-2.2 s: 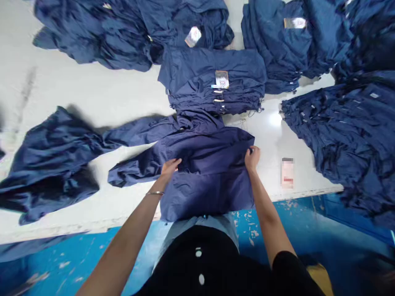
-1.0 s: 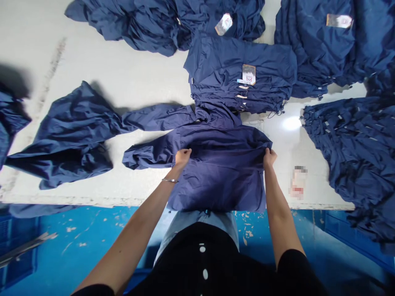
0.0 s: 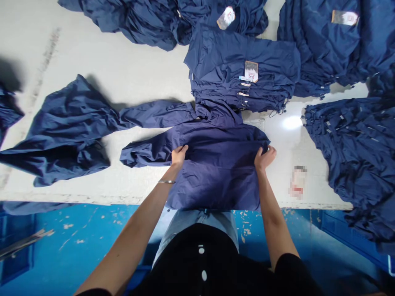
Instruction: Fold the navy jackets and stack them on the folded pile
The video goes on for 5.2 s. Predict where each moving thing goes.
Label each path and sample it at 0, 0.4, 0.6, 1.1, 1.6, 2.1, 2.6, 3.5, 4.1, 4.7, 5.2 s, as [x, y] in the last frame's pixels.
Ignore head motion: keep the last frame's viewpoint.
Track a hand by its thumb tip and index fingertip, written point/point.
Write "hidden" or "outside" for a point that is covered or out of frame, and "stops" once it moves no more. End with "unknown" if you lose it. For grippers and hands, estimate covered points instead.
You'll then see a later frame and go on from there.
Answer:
left hand: [187, 146]/[185, 152] [187, 144]/[187, 148] [185, 145]/[183, 143] [216, 154]/[217, 145] [204, 151]/[201, 141] [136, 162]/[122, 158] [203, 156]/[204, 145] [179, 170]/[184, 167] [185, 141]/[186, 133] [185, 139]/[185, 132] [203, 151]/[204, 142]
right hand: [260, 147]/[264, 145] [234, 153]/[237, 144] [231, 155]/[233, 146] [214, 157]/[212, 148] [242, 155]/[245, 146] [215, 157]/[213, 152] [216, 148]/[216, 148] [246, 141]/[243, 137] [248, 149]/[250, 151] [262, 152]/[261, 154] [206, 153]/[204, 146]

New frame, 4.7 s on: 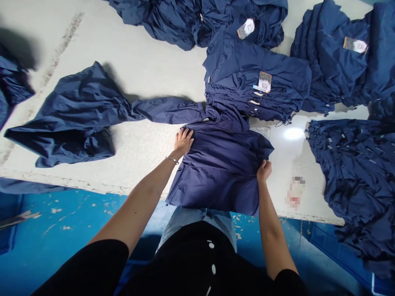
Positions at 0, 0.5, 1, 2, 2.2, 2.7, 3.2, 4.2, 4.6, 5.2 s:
navy jacket: [219, 163] [222, 162] [220, 162] [220, 158] [221, 157] [221, 166] [220, 165] [225, 165] [227, 160] [224, 164]
left hand: [192, 138]/[192, 130] [208, 151]/[210, 143] [199, 151]/[198, 140] [214, 107]/[214, 112] [206, 115]/[206, 117] [197, 150]/[204, 146] [207, 155]/[217, 150] [214, 134]/[214, 136] [214, 132]/[210, 132] [221, 147]/[223, 136]
right hand: [265, 159]/[263, 161] [211, 153]/[209, 146] [245, 158]/[250, 150] [238, 111]/[236, 113] [251, 129]/[248, 129] [247, 156]/[242, 155] [225, 150]/[221, 149] [250, 135]/[250, 139] [259, 130]/[258, 135] [237, 149]/[236, 142]

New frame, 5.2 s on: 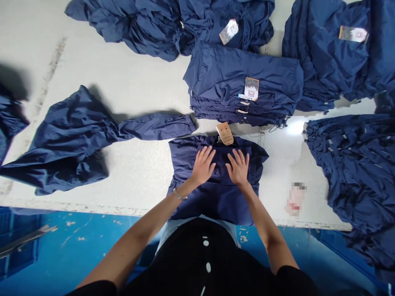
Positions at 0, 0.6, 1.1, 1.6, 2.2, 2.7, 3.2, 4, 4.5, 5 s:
left hand: [212, 162]/[214, 150] [212, 166]/[214, 161] [213, 144]/[215, 143] [215, 148]/[215, 151] [214, 153]/[216, 155] [214, 148]/[218, 141] [216, 152]/[219, 143] [212, 140]/[213, 140] [200, 135]/[201, 128] [201, 153]/[203, 147]
right hand: [228, 163]/[228, 155] [225, 163]/[224, 161] [229, 148]/[225, 142] [225, 152]/[222, 148] [222, 157]/[221, 155] [221, 143]/[220, 143] [232, 132]/[233, 129] [230, 138]/[229, 140] [242, 135]/[242, 132] [236, 156]/[235, 150]

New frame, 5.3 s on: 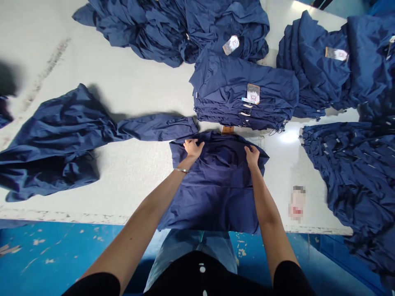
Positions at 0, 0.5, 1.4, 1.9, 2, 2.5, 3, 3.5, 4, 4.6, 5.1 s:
navy jacket: [214, 181] [214, 181] [214, 184] [214, 185] [214, 186] [213, 190] [216, 149] [217, 155] [218, 160] stops
left hand: [202, 143]/[199, 141] [196, 138]/[198, 136] [211, 152]/[207, 139] [203, 147]/[198, 143] unknown
right hand: [246, 145]/[247, 147] [249, 143]/[247, 144] [230, 153]/[233, 143] [240, 152]/[240, 144] unknown

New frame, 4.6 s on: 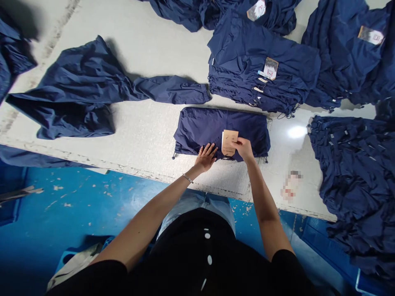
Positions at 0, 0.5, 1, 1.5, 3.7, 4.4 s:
left hand: [215, 157]/[218, 148] [213, 157]/[216, 147] [215, 152]/[218, 142] [219, 155]/[225, 149] [225, 143]/[223, 142] [210, 161]/[214, 152]
right hand: [230, 143]/[229, 140] [229, 140]/[231, 134] [233, 150]/[232, 149] [228, 159]/[228, 165] [228, 147]/[228, 149] [247, 153]/[251, 158]

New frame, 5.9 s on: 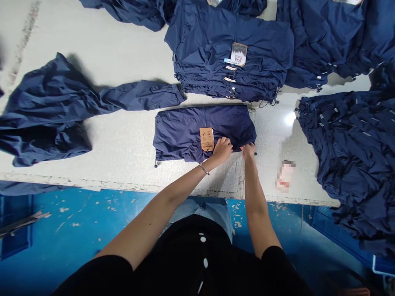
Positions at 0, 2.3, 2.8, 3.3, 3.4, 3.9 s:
navy jacket: [205, 133] [190, 116] outside [226, 41] [227, 36] [225, 60]
left hand: [232, 150]/[233, 150] [117, 96]/[131, 96] outside [168, 20]/[153, 8] outside [201, 46]/[196, 29]

